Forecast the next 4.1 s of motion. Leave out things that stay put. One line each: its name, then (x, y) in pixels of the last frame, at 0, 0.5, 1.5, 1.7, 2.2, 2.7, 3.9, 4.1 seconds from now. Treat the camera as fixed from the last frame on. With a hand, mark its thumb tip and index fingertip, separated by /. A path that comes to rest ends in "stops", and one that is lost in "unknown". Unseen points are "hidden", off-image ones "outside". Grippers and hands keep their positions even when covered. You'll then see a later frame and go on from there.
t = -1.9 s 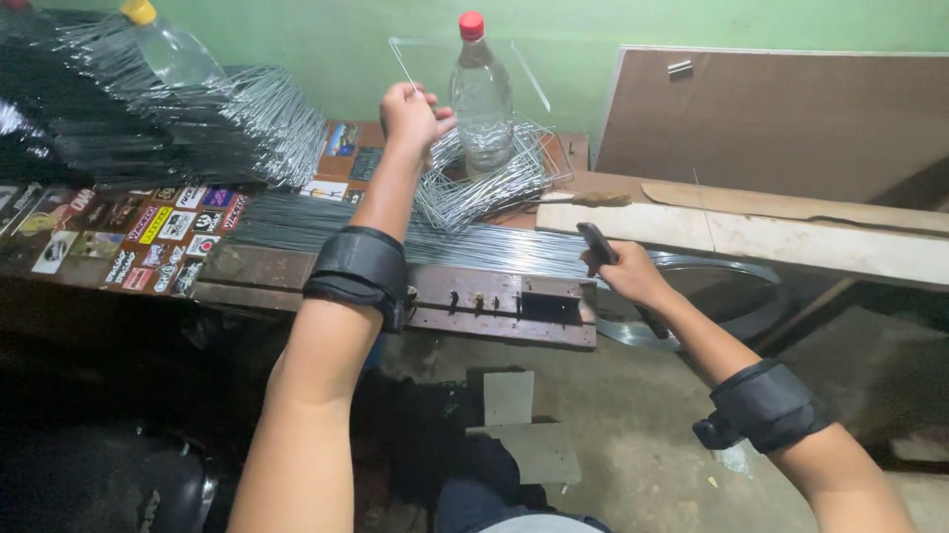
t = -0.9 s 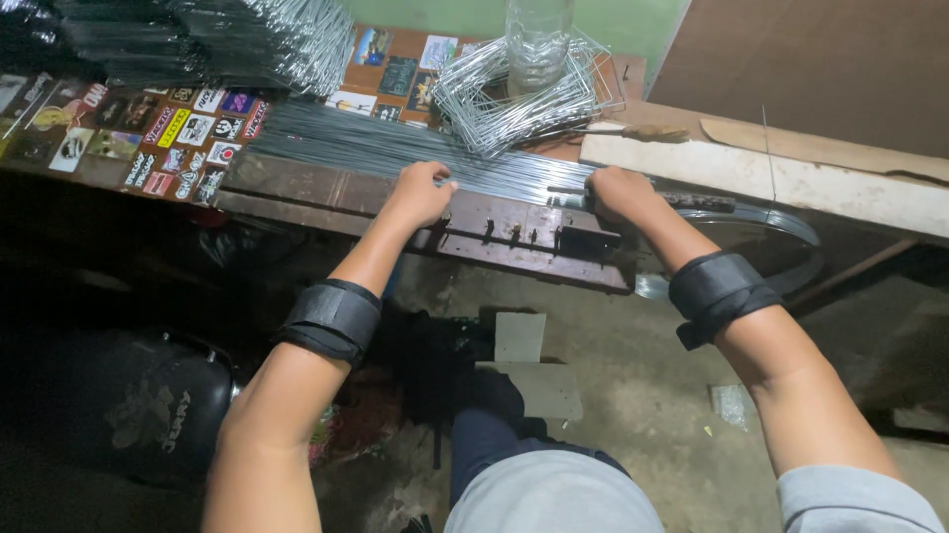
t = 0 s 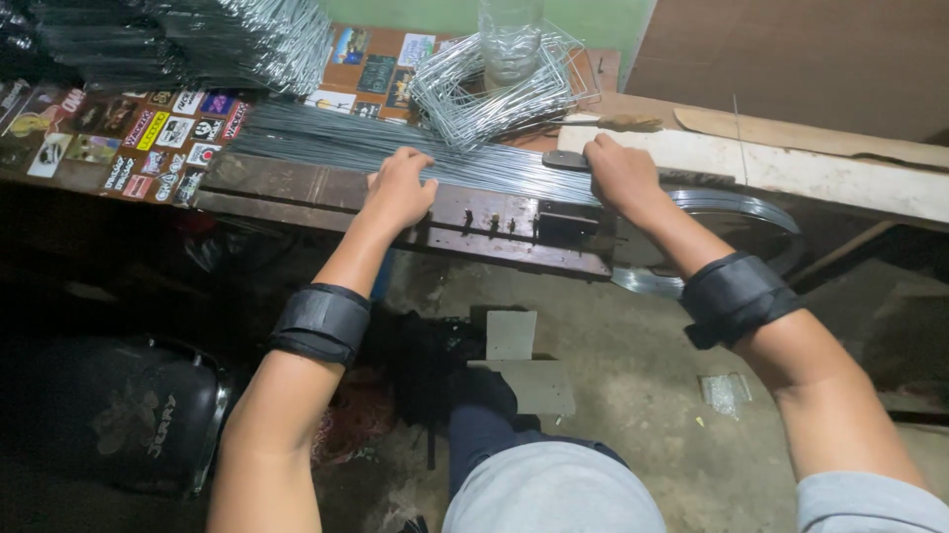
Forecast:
metal bending lever: (623, 167) (759, 211) (714, 287) (704, 280) (727, 276) (711, 276) (704, 245) (718, 232)
thin steel wire: hidden (596, 185) (596, 260) (596, 256) (622, 252) (606, 256) (596, 248) (596, 251)
left hand: (434, 184)/(431, 165) (457, 176)/(465, 145) (497, 246)/(518, 245) (490, 240)/(509, 239) (433, 233)/(447, 226) (449, 240)/(446, 225) (476, 266)/(457, 223) (476, 264)/(458, 223)
right hand: (600, 167)/(595, 159) (726, 217)/(713, 193) (678, 291)/(663, 268) (670, 276)/(654, 259) (694, 270)/(676, 251) (676, 272)/(663, 259) (672, 263)/(666, 248) (683, 247)/(673, 237)

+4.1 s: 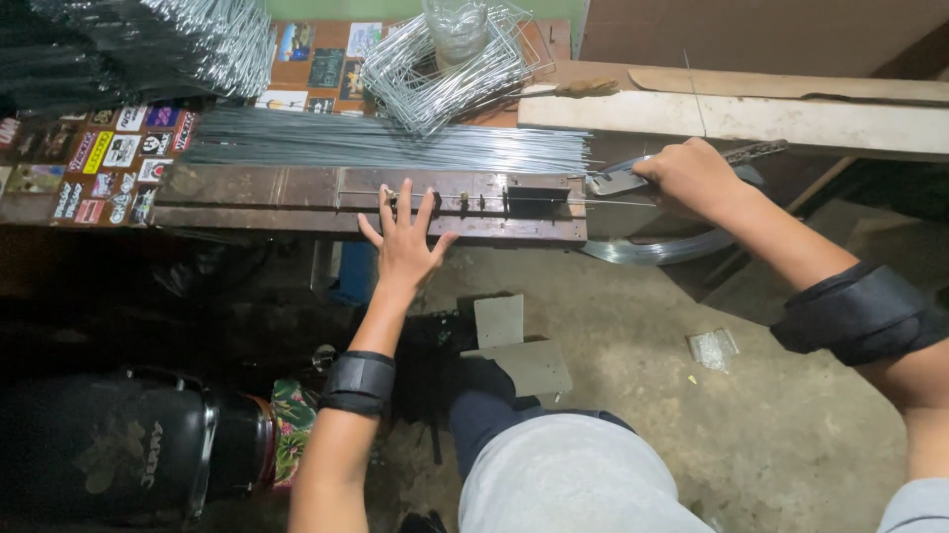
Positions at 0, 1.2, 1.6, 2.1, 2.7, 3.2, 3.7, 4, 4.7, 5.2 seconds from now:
metal bending lever: (685, 164) (584, 98) (579, 108) (619, 116) (660, 167) (666, 218) (652, 233) (660, 225) (600, 292) (652, 253)
left hand: (455, 232)/(431, 193) (451, 224)/(427, 183) (451, 224)/(426, 184) (452, 225)/(430, 182) (456, 227)/(434, 187) (456, 231)/(434, 194) (455, 231)/(432, 193) (455, 231)/(432, 193) (453, 223)/(426, 183) (455, 160)/(473, 152)
right hand: (654, 185)/(643, 177) (590, 149)/(588, 145) (583, 149)/(581, 146) (600, 162)/(604, 155) (617, 196)/(623, 189) (619, 219)/(626, 216) (611, 226)/(617, 225) (617, 226)/(623, 224) (564, 280)/(562, 285) (598, 249)/(604, 246)

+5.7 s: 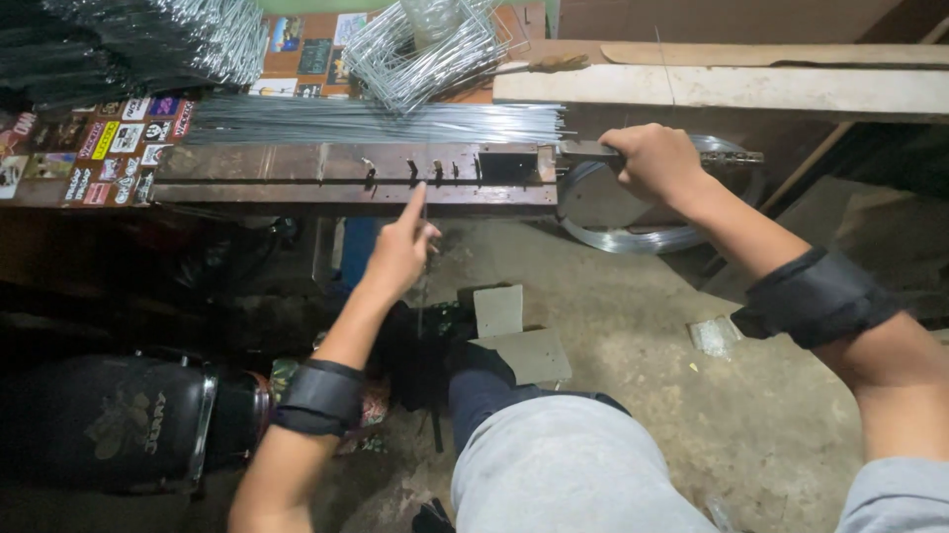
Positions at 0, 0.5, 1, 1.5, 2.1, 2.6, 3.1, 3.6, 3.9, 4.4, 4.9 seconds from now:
metal bending lever: (663, 151) (644, 166) (644, 168) (647, 164) (620, 84) (575, 79) (549, 78) (578, 82) (602, 106) (628, 167) (615, 196)
thin steel wire: (445, 152) (456, 168) (456, 173) (456, 170) (452, 171) (453, 171) (451, 166) (455, 168) (456, 169) (458, 173) (457, 177)
left hand: (427, 229)/(421, 182) (454, 265)/(448, 224) (447, 214)/(434, 186) (460, 204)/(447, 170) (461, 212)/(446, 165) (458, 205)/(445, 162) (459, 202)/(446, 157) (461, 207)/(447, 158) (462, 211)/(447, 160) stops
right hand: (621, 164)/(602, 146) (607, 170)/(603, 163) (606, 173)/(599, 165) (603, 168)/(596, 160) (592, 126)/(602, 127) (568, 126)/(571, 126) (555, 119)/(556, 115) (564, 128)/(570, 124) (580, 150)/(586, 144) (577, 183)/(587, 180) (575, 196)/(587, 192)

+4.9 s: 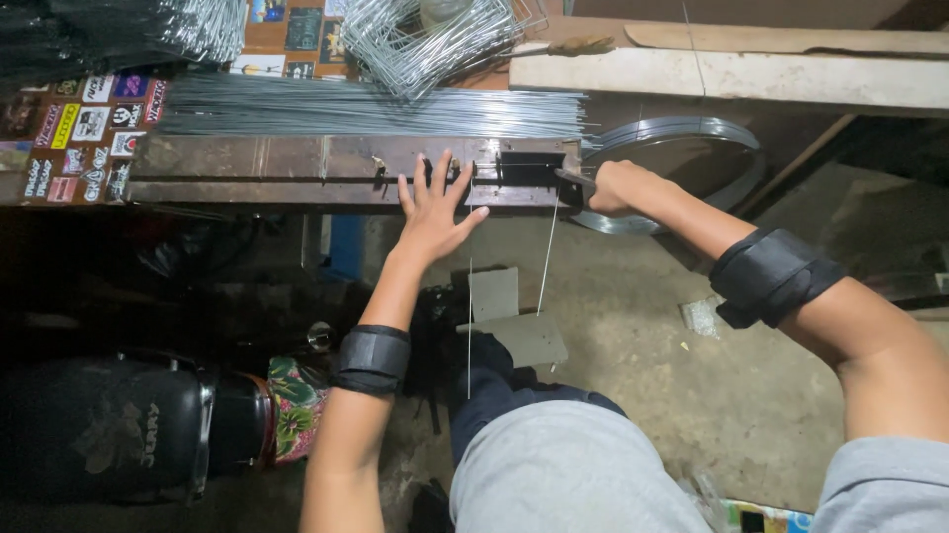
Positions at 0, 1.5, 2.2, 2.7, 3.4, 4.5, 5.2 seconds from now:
metal bending lever: (641, 200) (588, 186) (605, 169) (607, 175) (684, 103) (583, 74) (615, 83)
thin steel wire: (476, 178) (490, 209) (488, 220) (498, 222) (501, 215) (490, 209) (490, 208)
left hand: (484, 216)/(468, 167) (452, 203)/(460, 183) (429, 212)/(423, 177) (437, 202)/(425, 175) (450, 211)/(427, 172) (451, 206)/(422, 163) (451, 204)/(423, 161)
right hand: (599, 199)/(609, 194) (564, 201)/(555, 190) (589, 171)/(579, 164) (592, 177)/(588, 168) (635, 155)/(633, 141) (583, 122)/(583, 120) (597, 130)/(602, 125)

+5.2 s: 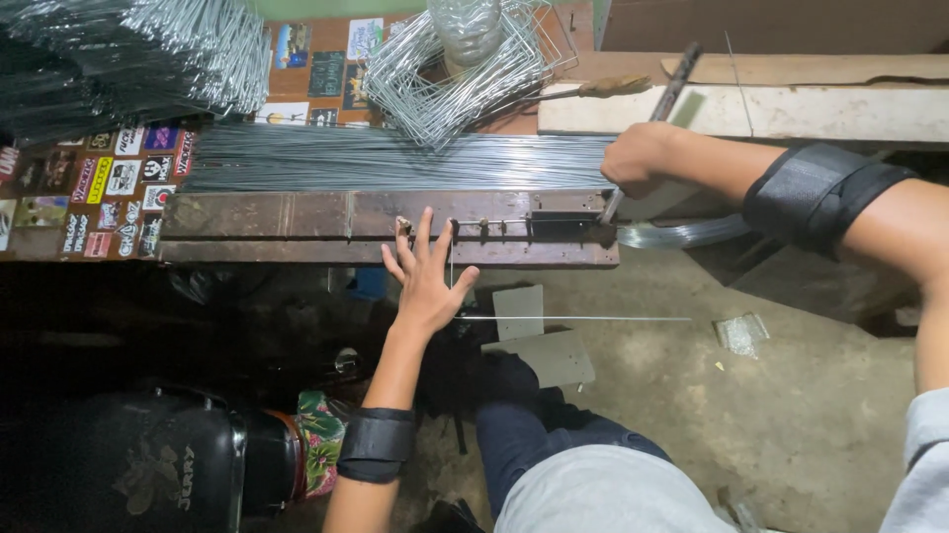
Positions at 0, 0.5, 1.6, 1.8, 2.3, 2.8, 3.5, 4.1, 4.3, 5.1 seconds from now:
metal bending lever: (652, 133) (694, 206) (699, 290) (689, 328) (744, 278) (776, 220) (713, 228) (707, 228) stops
thin steel wire: (519, 268) (522, 270) (526, 281) (525, 284) (537, 261) (545, 235) (544, 282) (532, 281) stops
left hand: (480, 272)/(450, 225) (480, 270)/(450, 223) (473, 275)/(445, 233) (472, 278)/(445, 235) (446, 261)/(450, 237) (446, 248)/(440, 210) (476, 302)/(471, 266) (462, 300)/(454, 262) (461, 294)/(452, 266) (472, 281)/(453, 245)
right hand: (632, 182)/(637, 175) (652, 229)/(662, 223) (652, 282)/(653, 278) (627, 340)/(620, 327) (690, 288)/(673, 277) (713, 220)/(696, 215) (673, 237)/(661, 216) (660, 238)/(652, 225) (660, 238)/(643, 221) (658, 237)/(644, 217)

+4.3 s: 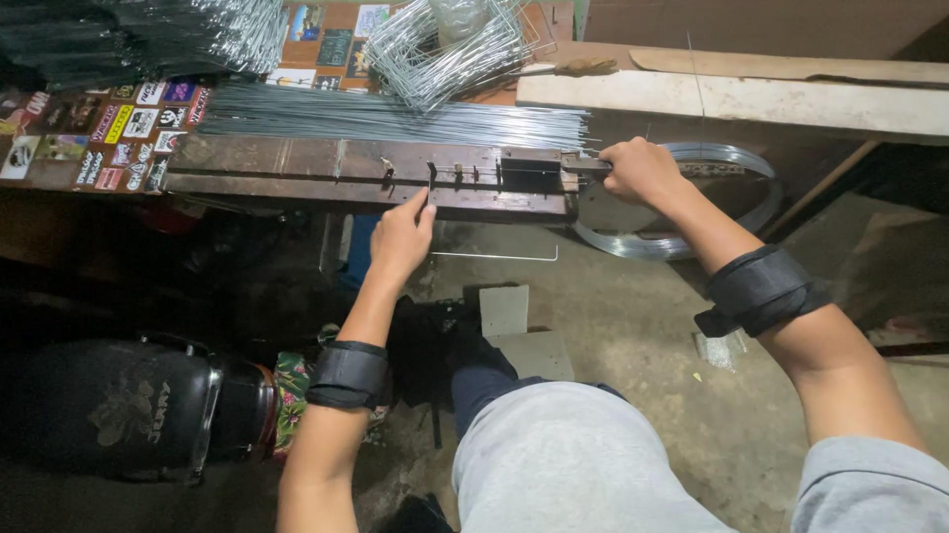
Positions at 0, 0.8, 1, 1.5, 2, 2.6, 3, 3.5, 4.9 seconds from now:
metal bending lever: (655, 167) (653, 170) (659, 153) (650, 95) (595, 75) (579, 85) (622, 103) (659, 153) (657, 213)
left hand: (430, 210)/(424, 187) (442, 202)/(428, 171) (444, 204)/(429, 170) (451, 214)/(429, 163) (451, 210)/(429, 160) (447, 207)/(425, 159) (446, 209)/(426, 161) (449, 209)/(428, 162) (448, 213)/(429, 172)
right hand: (616, 177)/(602, 164) (613, 175)/(602, 159) (623, 160)/(616, 149) (618, 140)/(627, 138) (588, 124)/(591, 126) (576, 130)/(583, 125) (598, 146)/(604, 145) (614, 181)/(623, 175) (606, 208)/(619, 203)

